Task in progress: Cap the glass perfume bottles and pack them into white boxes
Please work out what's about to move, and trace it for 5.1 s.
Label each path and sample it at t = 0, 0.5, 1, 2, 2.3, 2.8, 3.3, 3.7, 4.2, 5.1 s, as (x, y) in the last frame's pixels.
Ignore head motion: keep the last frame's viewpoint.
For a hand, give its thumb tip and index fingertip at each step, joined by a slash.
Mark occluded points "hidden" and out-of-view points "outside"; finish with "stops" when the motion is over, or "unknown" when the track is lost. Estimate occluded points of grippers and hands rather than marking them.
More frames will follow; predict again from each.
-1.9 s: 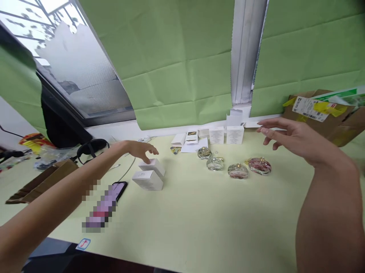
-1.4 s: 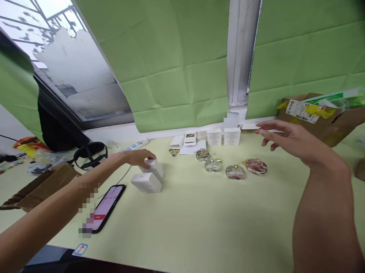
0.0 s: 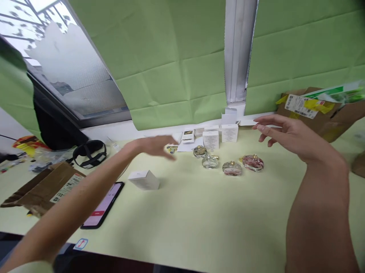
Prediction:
closed white perfume box: (144, 180) (177, 147) (235, 140) (231, 144) stops
white box with flower picture: hidden hidden (280, 129) (300, 107) (200, 168) (194, 166) (198, 163) stops
left hand: (175, 159)/(180, 145) (177, 148)/(176, 139) (237, 141)/(237, 137) (199, 171)/(200, 160) (195, 177)/(198, 164) (190, 170)/(195, 167) (199, 184)/(194, 165) (196, 183)/(193, 164) (196, 184)/(196, 169) (195, 186)/(198, 177)
right hand: (258, 128)/(253, 124) (274, 125)/(268, 120) (300, 115)/(302, 112) (305, 111)/(300, 113) (213, 168)/(201, 169) (203, 191)/(202, 169) (210, 180)/(204, 169) (210, 182)/(204, 168) (209, 182)/(204, 169) (210, 185)/(205, 176)

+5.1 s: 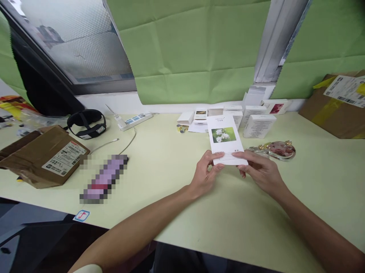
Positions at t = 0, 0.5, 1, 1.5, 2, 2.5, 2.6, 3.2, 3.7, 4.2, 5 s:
white box with flower picture: (226, 140) (224, 139) (225, 140) (222, 143) (219, 148) (182, 160) (184, 161) (180, 159) stops
clear glass perfume bottle: (232, 144) (232, 144) (232, 144) (232, 144) (232, 144) (232, 144) (232, 144) (228, 149) (226, 155) (226, 158) (225, 161)
left hand: (221, 165)/(223, 156) (221, 165)/(220, 154) (222, 166)/(223, 154) (232, 170)/(220, 149) (218, 169)/(218, 152) (175, 165)/(177, 153) (190, 160)/(193, 151) (228, 151)/(226, 143) (225, 157)/(224, 146) (224, 163)/(226, 149) (226, 165)/(227, 148)
right hand: (238, 167)/(232, 155) (241, 165)/(232, 151) (241, 161)/(234, 155) (235, 168)/(229, 155) (234, 165)/(224, 157) (307, 122)/(293, 125) (303, 108)/(294, 113) (233, 135)/(227, 133) (234, 132)/(232, 134) (247, 149)/(237, 146) (250, 149)/(246, 147)

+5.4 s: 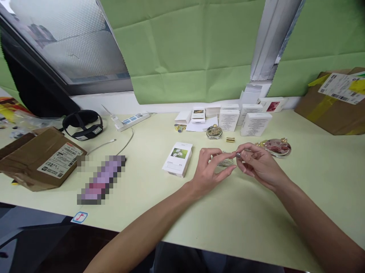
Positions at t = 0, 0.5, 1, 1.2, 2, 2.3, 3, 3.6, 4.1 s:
small silver sprayer collar: (238, 155) (243, 151) (223, 153) (221, 153) hidden hidden (221, 155) stops
left hand: (235, 166)/(232, 155) (227, 161)/(228, 154) (224, 156)/(224, 151) (222, 156)/(223, 150) (226, 163)/(230, 147) (225, 162)/(228, 147) (208, 150)/(206, 137) (183, 129)/(184, 130) (183, 130)/(182, 129)
right hand: (240, 153)/(237, 153) (241, 153)/(237, 149) (229, 164)/(225, 147) (227, 166)/(221, 151) (229, 164)/(221, 154) (229, 163)/(221, 155) (229, 163)/(220, 153) stops

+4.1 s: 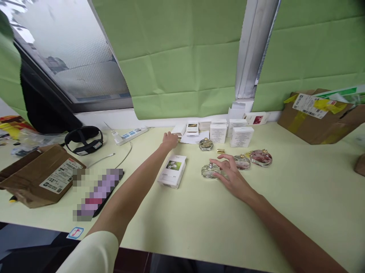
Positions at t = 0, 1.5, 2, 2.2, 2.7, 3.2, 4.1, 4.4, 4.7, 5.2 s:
white box with flower picture: (173, 171) (173, 171) (173, 171) (185, 164) (188, 169) (184, 165) (182, 163) stops
clear glass perfume bottle: (210, 171) (210, 172) (211, 172) (214, 167) (211, 174) (209, 175) (214, 163) stops
silver perfume cap: hidden (209, 163) (212, 164) (219, 157) (213, 164) (210, 166) (216, 155) stops
white cardboard box liner: (194, 138) (194, 138) (194, 138) (194, 138) (194, 138) (194, 138) (196, 128) (194, 121) (198, 147) (202, 159)
left hand: (178, 143)/(178, 142) (212, 168)/(213, 156) (183, 167)/(178, 152) (193, 162)/(184, 137) (197, 166)/(190, 146) (179, 154)/(178, 147) (182, 124)/(186, 124) (177, 115)/(180, 115) (170, 141)/(173, 139) (187, 158)/(182, 148)
right hand: (217, 173)/(210, 162) (215, 176)/(210, 161) (214, 173)/(212, 166) (219, 168)/(216, 160) (215, 174)/(213, 165) (213, 177)/(211, 164) (219, 167)/(219, 150) (220, 166)/(223, 149) (235, 151)/(226, 144) (226, 166)/(219, 146)

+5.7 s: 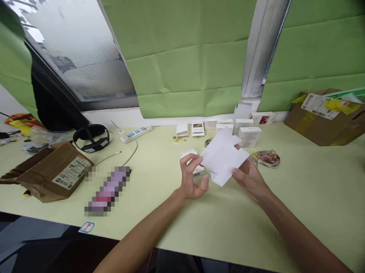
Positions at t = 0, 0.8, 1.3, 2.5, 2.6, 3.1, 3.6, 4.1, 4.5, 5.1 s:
white box with flower picture: (192, 162) (192, 162) (192, 162) (192, 162) (192, 162) (195, 165) (209, 168) (214, 170) stops
white cardboard box liner: (223, 155) (235, 161) (248, 152) (226, 162) (226, 162) (229, 155) (234, 134) (210, 142) (205, 147) (208, 148)
left hand: (207, 176)/(202, 159) (206, 163)/(209, 152) (223, 165)/(222, 159) (218, 166)/(220, 152) (218, 166)/(220, 154) (195, 154)/(193, 152) (208, 164)/(204, 157) (212, 165)/(209, 154) stops
right hand: (231, 167)/(234, 145) (245, 158)/(245, 140) (260, 146)/(254, 141) (237, 160)/(230, 147) (237, 160)/(231, 147) (238, 158)/(233, 147) (245, 141)/(239, 130) (223, 147)/(216, 137) (217, 151)/(213, 144) (220, 154)/(218, 146)

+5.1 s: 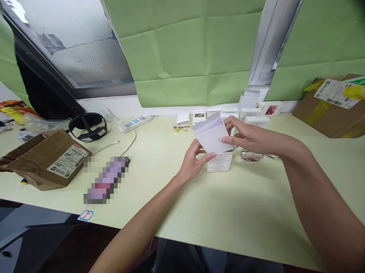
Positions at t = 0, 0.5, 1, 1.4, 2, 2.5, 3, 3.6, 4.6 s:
white box with flower picture: (220, 162) (220, 161) (218, 161) (219, 161) (219, 160) (219, 160) (219, 160) (208, 154) (210, 157)
white cardboard box liner: (213, 134) (216, 134) (218, 136) (221, 139) (221, 147) (220, 149) (219, 148) (208, 141) (210, 145)
left hand: (215, 154)/(212, 141) (213, 151)/(212, 141) (211, 151)/(210, 140) (212, 152)/(212, 142) (214, 155)/(214, 142) (214, 154)/(214, 142) (214, 154)/(213, 142) (207, 151)/(205, 151) (207, 150)/(207, 143)
right hand: (226, 142)/(223, 134) (226, 141)/(222, 135) (226, 145)/(227, 142) (231, 140)/(226, 134) (228, 154)/(223, 152) (221, 154)/(222, 158) (220, 147)/(220, 150) (229, 132)/(225, 126) unknown

